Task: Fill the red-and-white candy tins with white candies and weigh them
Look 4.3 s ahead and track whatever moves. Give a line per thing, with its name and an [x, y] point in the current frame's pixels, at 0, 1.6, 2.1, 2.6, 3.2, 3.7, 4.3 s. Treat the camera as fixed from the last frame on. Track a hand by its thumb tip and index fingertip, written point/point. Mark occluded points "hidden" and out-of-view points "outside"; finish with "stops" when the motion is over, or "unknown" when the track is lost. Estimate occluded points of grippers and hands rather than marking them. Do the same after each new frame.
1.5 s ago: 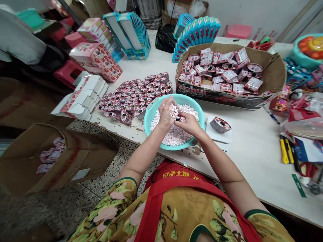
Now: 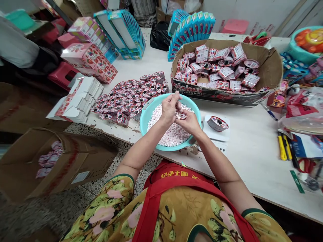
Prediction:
red-and-white candy tin: [218, 124] [218, 124] [218, 124] [221, 124] [225, 125] [137, 91] hidden
red-and-white candy tin: [181, 116] [165, 111] [180, 113] [220, 125] [240, 135] [218, 125] [218, 124]
left hand: [177, 85]/[178, 98] [161, 105]/[166, 106] [175, 104]/[181, 102] [186, 106]/[183, 111] [218, 124]/[219, 127] [136, 99]/[134, 103] [132, 117]/[129, 120]
right hand: [174, 119]/[175, 115] [224, 122]/[230, 117] [175, 115]/[180, 103] [212, 132]/[218, 120] [230, 137]/[242, 134] [214, 127]/[222, 121] [254, 128]/[257, 127]

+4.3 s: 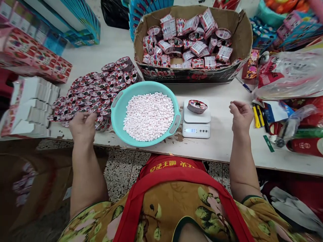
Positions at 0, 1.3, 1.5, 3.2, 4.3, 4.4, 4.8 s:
red-and-white candy tin: [197, 106] [107, 125] [104, 121] hidden hidden hidden hidden
red-and-white candy tin: hidden [222, 40] [223, 28] [147, 110] [150, 107] stops
left hand: [100, 118]/[97, 121] [110, 129]/[108, 122] [114, 123]/[109, 118] unknown
right hand: [229, 104]/[233, 102] [216, 45]/[225, 36] [216, 43]/[223, 32] [139, 116]/[143, 107] [145, 114]/[145, 106] [144, 113]/[145, 106] [142, 115]/[145, 107]

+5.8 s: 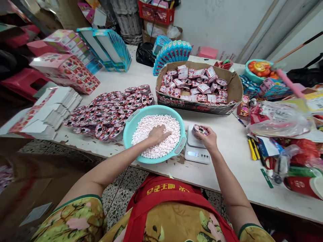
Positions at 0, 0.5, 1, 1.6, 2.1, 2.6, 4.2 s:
red-and-white candy tin: hidden hidden hidden [161, 129] [161, 126] [162, 125] [208, 141]
handful of white candies: hidden [158, 131] [145, 124] [150, 116] [155, 121] [157, 121] hidden
left hand: [170, 132]/[164, 129] [163, 121]/[162, 124] [144, 113]/[149, 117] [144, 97]/[150, 106] [152, 101]/[152, 111] [157, 101]/[155, 112] [149, 118]/[147, 121]

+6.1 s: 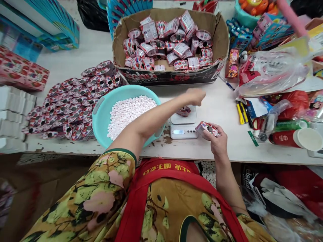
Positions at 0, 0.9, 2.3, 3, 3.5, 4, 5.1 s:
red-and-white candy tin: [184, 111] [184, 110] [76, 135] hidden hidden hidden hidden
red-and-white candy tin: [208, 130] [200, 130] [186, 110] stops
left hand: [197, 108]/[199, 104] [181, 111]/[182, 107] [108, 127]/[107, 132] [137, 112]/[135, 108] [177, 110]/[180, 112] [184, 109]/[188, 111] [143, 109]/[143, 108]
right hand: [203, 132]/[207, 125] [196, 131]/[201, 124] [181, 114]/[187, 103] [208, 121]/[211, 118] [206, 123]/[209, 120] [207, 124]/[209, 122] [208, 125]/[210, 122]

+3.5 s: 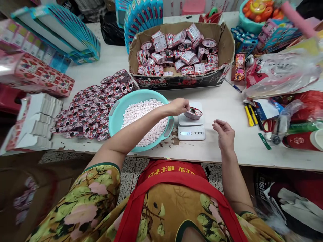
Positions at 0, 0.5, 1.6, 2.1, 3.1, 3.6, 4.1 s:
red-and-white candy tin: [193, 113] [193, 113] [193, 113] [193, 113] [113, 138] hidden hidden
cluster of red-and-white candy tins: [91, 106] [91, 106] [91, 106] [91, 106] [91, 106] [93, 110] [83, 108]
left hand: [185, 111]/[188, 113] [192, 111]/[195, 113] [154, 110]/[154, 110] [162, 109]/[161, 108] [112, 146]/[110, 137] [115, 137]/[89, 129] [112, 125]/[88, 124]
right hand: [214, 124]/[216, 121] [215, 125]/[217, 123] [216, 126]/[217, 124] [217, 126]/[218, 125] [145, 164]/[143, 163] unknown

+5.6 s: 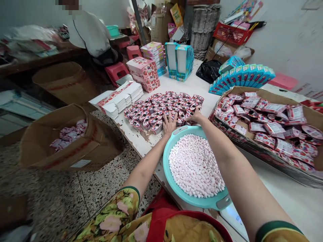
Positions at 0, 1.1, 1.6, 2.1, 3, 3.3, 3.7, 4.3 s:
red-and-white candy tin: hidden [240, 114] [273, 136] [266, 183] [206, 170] [207, 169] [208, 165] [211, 169]
handful of white candies: hidden hidden hidden hidden [203, 163] [207, 163] [205, 161] [210, 165]
left hand: [177, 124]/[176, 115] [203, 194]/[209, 170] [201, 172]/[203, 162] unknown
right hand: [181, 121]/[195, 109] [228, 123]/[235, 118] [267, 139]/[273, 138] [269, 193]/[278, 179] [197, 173]/[200, 164] [199, 173]/[201, 166] [198, 169]/[201, 159] [202, 171]/[204, 158]

